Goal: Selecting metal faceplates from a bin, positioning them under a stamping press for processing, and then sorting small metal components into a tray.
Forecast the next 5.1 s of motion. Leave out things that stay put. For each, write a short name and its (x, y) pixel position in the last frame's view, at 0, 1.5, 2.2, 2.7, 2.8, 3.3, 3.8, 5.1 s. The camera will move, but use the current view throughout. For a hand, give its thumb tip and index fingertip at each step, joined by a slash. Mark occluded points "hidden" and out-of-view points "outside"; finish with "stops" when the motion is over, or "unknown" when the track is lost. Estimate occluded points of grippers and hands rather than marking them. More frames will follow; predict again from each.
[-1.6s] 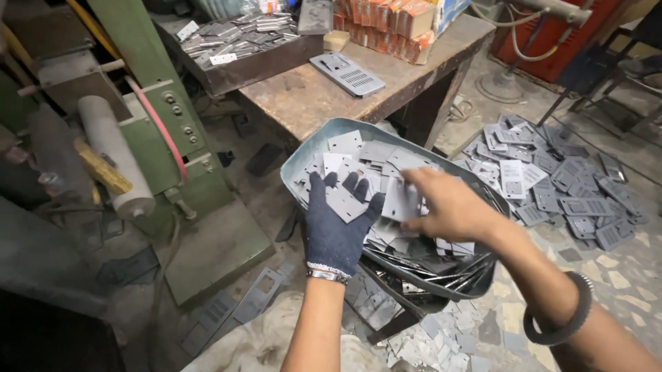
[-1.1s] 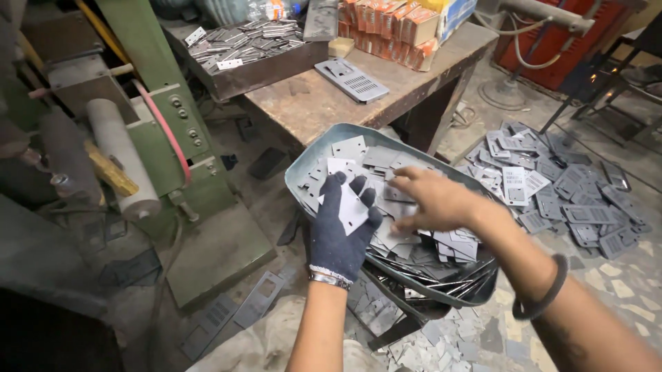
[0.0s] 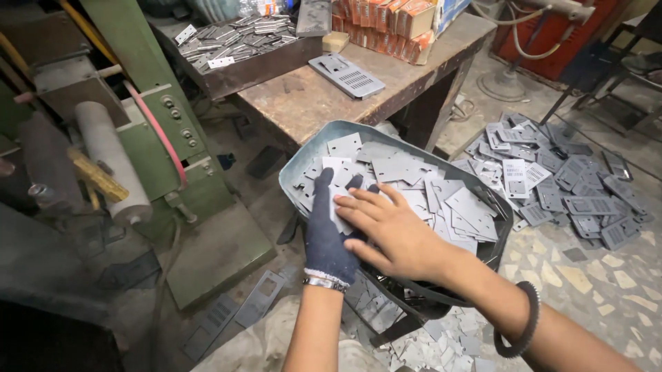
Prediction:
stack of gray metal plates: (342, 212) (351, 216) (333, 227) (338, 228) (340, 229) stops
plain gray metal plate: hidden hidden (403, 208) (478, 277) (499, 344) stops
gray metal plate with holes: hidden hidden hidden hidden hidden (394, 172) (346, 187) hidden
left hand: (318, 179)/(344, 166) (319, 190)/(351, 176) (300, 203)/(320, 190) (307, 204)/(330, 191) (310, 204)/(332, 191) (318, 207)/(335, 192) (314, 206)/(337, 188) (319, 209)/(329, 192)
right hand: (358, 226)/(346, 199) (422, 143)/(420, 141) (395, 219)/(400, 191) (471, 235)/(458, 239) (455, 211)/(446, 206) (413, 183)/(412, 169) (363, 210)/(341, 183) (416, 215)/(412, 201)

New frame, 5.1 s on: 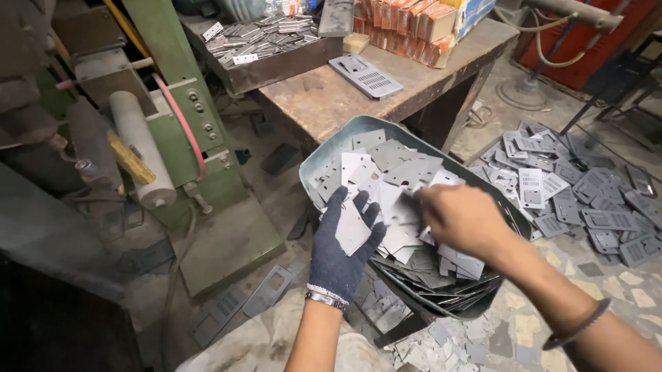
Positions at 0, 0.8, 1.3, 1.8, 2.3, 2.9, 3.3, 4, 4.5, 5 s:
gray metal plate with holes: (410, 207) (391, 204) hidden hidden hidden hidden hidden hidden hidden hidden
gray metal plate with holes: hidden hidden hidden (385, 150) (383, 166) (335, 214) hidden hidden hidden hidden
left hand: (333, 204)/(344, 189) (328, 202)/(339, 190) (343, 213)/(340, 189) (342, 204)/(346, 190) (339, 202)/(349, 192) (312, 204)/(346, 194) (312, 200)/(337, 194) (326, 203)/(350, 194) (331, 202)/(347, 199) (326, 202)/(348, 199)
right hand: (428, 215)/(425, 201) (398, 210)/(395, 189) (421, 180)/(428, 187) (381, 167)/(403, 146) (384, 162)/(396, 149) (388, 207)/(371, 195) (394, 229)/(387, 195) (408, 189)/(389, 171) (400, 182)/(402, 156) (398, 170)/(403, 161)

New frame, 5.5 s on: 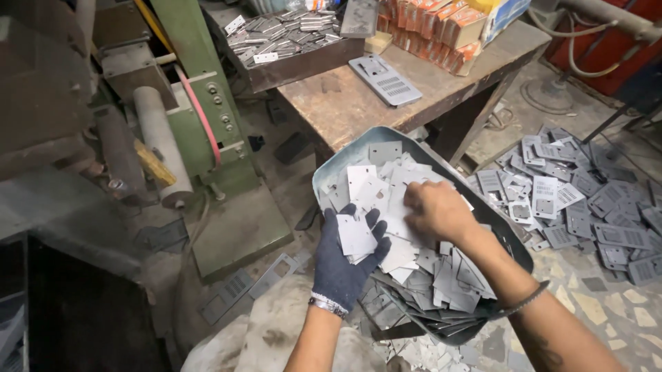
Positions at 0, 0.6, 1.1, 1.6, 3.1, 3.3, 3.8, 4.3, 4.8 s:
gray metal plate with holes: hidden hidden hidden hidden hidden hidden hidden (383, 219) (384, 199)
right hand: (405, 219)/(408, 193) (403, 219)/(395, 185) (390, 191)/(396, 183) (403, 201)/(408, 179) (388, 233)/(382, 189) (392, 231)/(387, 191) (384, 214)/(374, 207) (380, 235)/(380, 201) (403, 194)/(404, 195)

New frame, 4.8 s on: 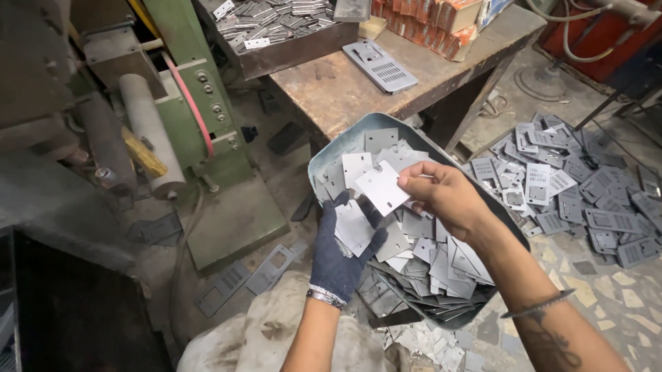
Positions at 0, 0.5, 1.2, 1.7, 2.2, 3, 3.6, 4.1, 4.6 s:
stack of gray metal plates: (353, 228) (354, 231) (366, 226) (341, 220) (321, 221) (366, 233) (362, 231) (362, 231) (352, 235)
gray metal plate with holes: hidden hidden hidden hidden hidden (367, 198) (353, 184) hidden hidden
left hand: (326, 204)/(348, 196) (328, 195)/(365, 188) (343, 195)/(371, 189) (321, 188)/(339, 190) (293, 197)/(313, 191) (336, 197)/(376, 189) (334, 199)/(363, 194) (352, 213)/(358, 193) (326, 207)/(351, 198)
right hand: (402, 183)/(403, 184) (365, 263)/(343, 186) (363, 259)/(348, 183) (368, 215)/(370, 156) (369, 200)/(379, 197) (384, 192)/(382, 201) (369, 179)/(373, 184) (395, 214)/(405, 209) (369, 226)/(369, 170)

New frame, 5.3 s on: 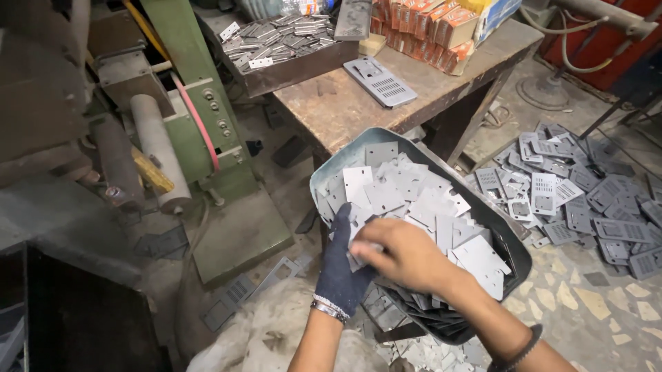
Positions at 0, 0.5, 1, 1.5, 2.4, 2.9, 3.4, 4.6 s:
gray metal plate with holes: hidden (381, 195) (374, 183) hidden hidden hidden hidden hidden
left hand: (339, 217)/(355, 206) (342, 217)/(353, 208) (339, 216)/(354, 207) (349, 222)/(350, 207) (351, 224)/(352, 211) (346, 220)/(354, 211) (355, 228)/(354, 211) (352, 224)/(357, 212)
right hand: (362, 241)/(364, 234) (384, 198)/(400, 182) (377, 183)/(384, 183) (386, 203)/(403, 172) (405, 204)/(402, 182) (406, 224)/(407, 177) (419, 236)/(413, 189) (405, 224)/(413, 195)

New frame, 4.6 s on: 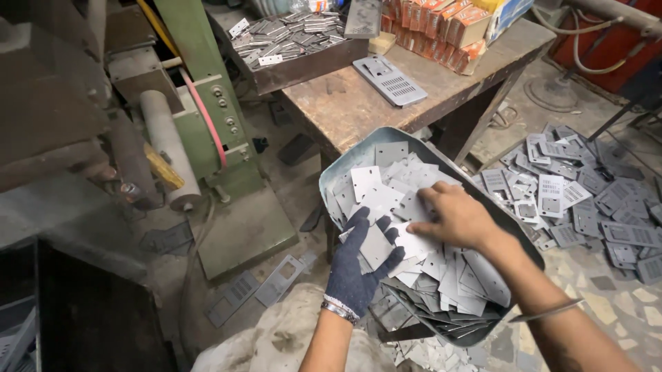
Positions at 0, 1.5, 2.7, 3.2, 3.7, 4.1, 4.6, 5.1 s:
gray metal plate with holes: hidden hidden hidden (426, 223) (419, 200) (375, 238) hidden hidden
gray metal plate with holes: hidden hidden hidden hidden hidden hidden (427, 219) (431, 182)
left hand: (361, 223)/(366, 211) (346, 220)/(367, 211) (346, 222)/(365, 218) (370, 233)/(364, 213) (356, 221)/(362, 207) (340, 220)/(368, 212) (355, 222)/(361, 208) (355, 220)/(365, 210)
right hand: (413, 224)/(422, 194) (385, 240)/(367, 234) (384, 252)/(368, 249) (426, 246)/(408, 218) (425, 183)/(424, 183) (393, 236)/(373, 235) (423, 237)/(426, 199) (439, 175)/(440, 178)

